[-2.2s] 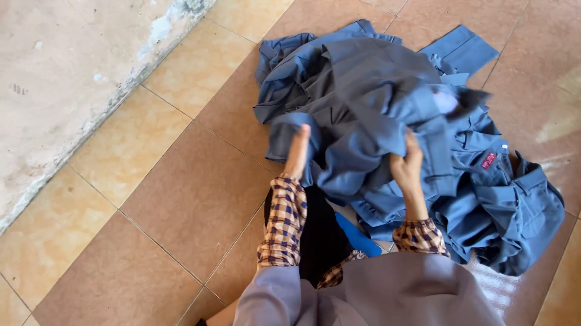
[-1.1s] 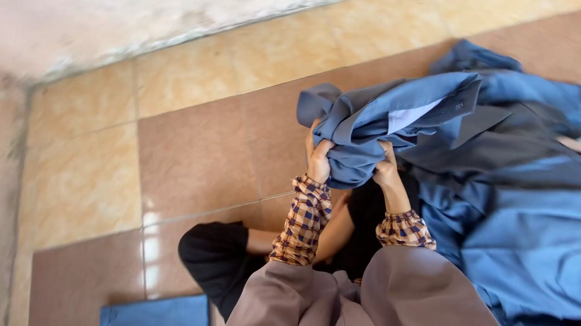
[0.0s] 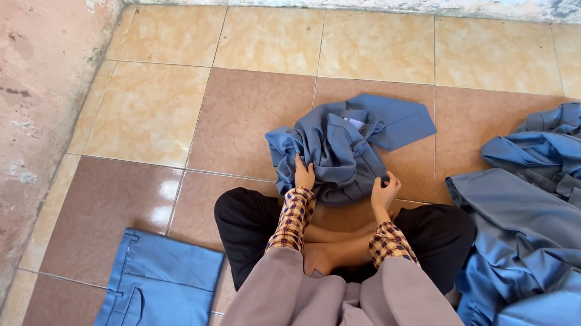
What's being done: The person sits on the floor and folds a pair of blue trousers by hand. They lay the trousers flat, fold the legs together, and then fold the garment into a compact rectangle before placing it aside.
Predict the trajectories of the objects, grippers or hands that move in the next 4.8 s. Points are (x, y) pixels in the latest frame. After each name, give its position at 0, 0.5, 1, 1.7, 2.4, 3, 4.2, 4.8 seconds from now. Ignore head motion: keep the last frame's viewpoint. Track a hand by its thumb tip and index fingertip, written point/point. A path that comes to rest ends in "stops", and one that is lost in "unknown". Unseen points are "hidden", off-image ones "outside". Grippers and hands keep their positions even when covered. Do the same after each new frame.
blue trousers: (340, 145) (342, 149) (348, 153) (347, 160) (348, 163) (346, 157) (329, 156) (317, 156)
left hand: (311, 163)/(296, 152) (315, 173)/(303, 161) (321, 142)/(314, 141) (320, 164)/(315, 161) (317, 159)/(310, 138) (341, 151)/(353, 140) (301, 159)/(320, 145) (249, 117)/(260, 116)
right hand: (377, 179)/(384, 171) (385, 162)/(390, 160) (366, 186)/(365, 194) (384, 189)/(394, 182) (400, 183)/(389, 176) (360, 161)/(363, 151) (342, 178)/(347, 171) (356, 186)/(358, 175)

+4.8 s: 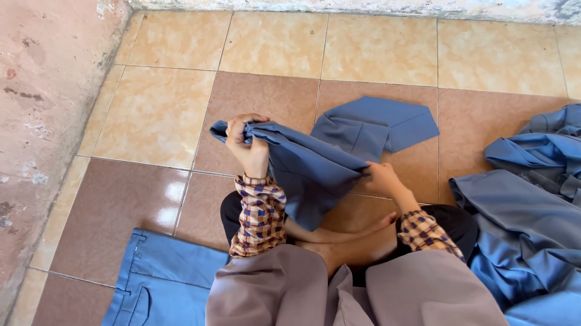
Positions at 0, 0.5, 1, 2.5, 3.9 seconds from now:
blue trousers: (322, 158) (369, 107) (363, 145) (282, 135) (294, 144)
left hand: (257, 121)/(267, 120) (246, 95)/(240, 92) (328, 183)/(313, 154) (251, 101)/(266, 79) (259, 116)/(268, 97)
right hand: (361, 188)/(362, 177) (472, 128)/(471, 134) (361, 177)/(364, 177) (386, 200)/(385, 192) (339, 142)/(343, 122)

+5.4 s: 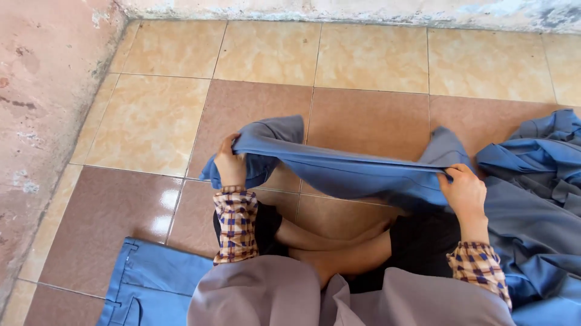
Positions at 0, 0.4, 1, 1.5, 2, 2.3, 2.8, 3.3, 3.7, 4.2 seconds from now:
blue trousers: (336, 168) (316, 82) (305, 150) (306, 145) (281, 147) stops
left hand: (240, 147)/(240, 134) (225, 78)/(217, 56) (244, 168)/(231, 161) (317, 180)/(308, 165) (263, 170)/(256, 159) (290, 185)/(274, 161) (298, 188)/(276, 163) (297, 184)/(276, 163) unknown
right hand: (440, 172)/(447, 171) (488, 97)/(493, 97) (366, 195)/(367, 195) (366, 194)/(371, 177) (395, 174)/(397, 180) (383, 167)/(392, 164) (339, 131)/(345, 127) (354, 171)/(359, 165) (390, 191)/(415, 184) (353, 201)/(382, 175)

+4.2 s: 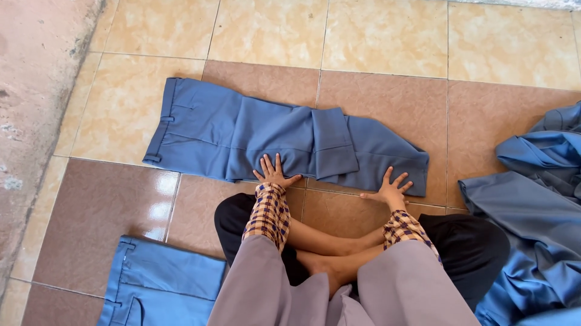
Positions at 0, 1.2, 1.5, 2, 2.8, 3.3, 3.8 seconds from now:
right hand: (359, 197)/(390, 169) (362, 201)/(390, 163) (363, 200)/(390, 163) (362, 201)/(388, 165) (404, 152)/(424, 158) (418, 145)/(440, 143) (355, 160)/(356, 159)

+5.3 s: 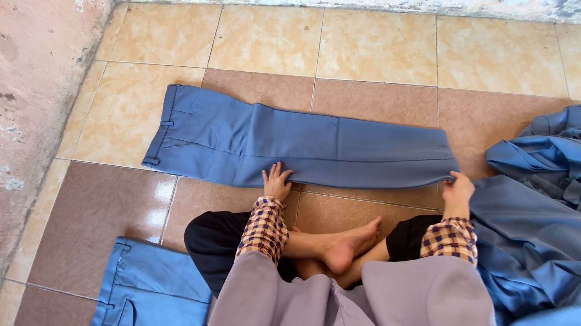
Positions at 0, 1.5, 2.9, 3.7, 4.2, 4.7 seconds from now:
blue trousers: (298, 147) (268, 145) (285, 146) (356, 155) (354, 155) (359, 157)
left hand: (290, 183)/(291, 169) (309, 167)/(307, 162) (292, 177)/(283, 164) (291, 179)/(279, 162) unknown
right hand: (446, 169)/(454, 170) (373, 186)/(382, 183) (380, 170)/(386, 170) (468, 177)/(470, 179) (455, 177)/(463, 170) (464, 176)/(470, 169)

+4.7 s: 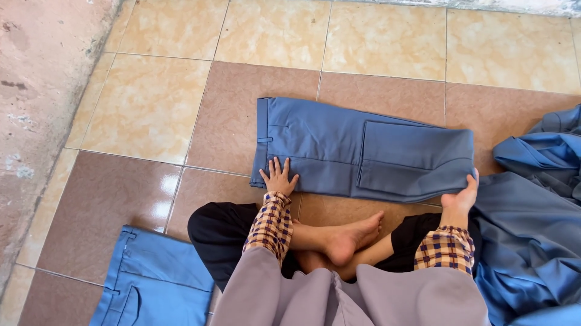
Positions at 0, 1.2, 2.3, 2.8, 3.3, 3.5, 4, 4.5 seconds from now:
blue trousers: (363, 154) (324, 152) (312, 142) (318, 149) (316, 147) (325, 151) (330, 157) (362, 142)
left hand: (299, 175)/(288, 157) (318, 154)/(317, 149) (306, 184)/(289, 163) (292, 168)/(278, 148) (307, 189)/(296, 174) (301, 181)/(295, 167) (320, 188)/(300, 171) (355, 176)/(343, 162)
right hand: (470, 175)/(476, 168) (381, 180)/(393, 175) (351, 171)/(358, 170) (322, 201)/(329, 205) (362, 172)/(371, 161) (359, 184)/(370, 177) (353, 174)/(376, 165) (373, 144)/(381, 134)

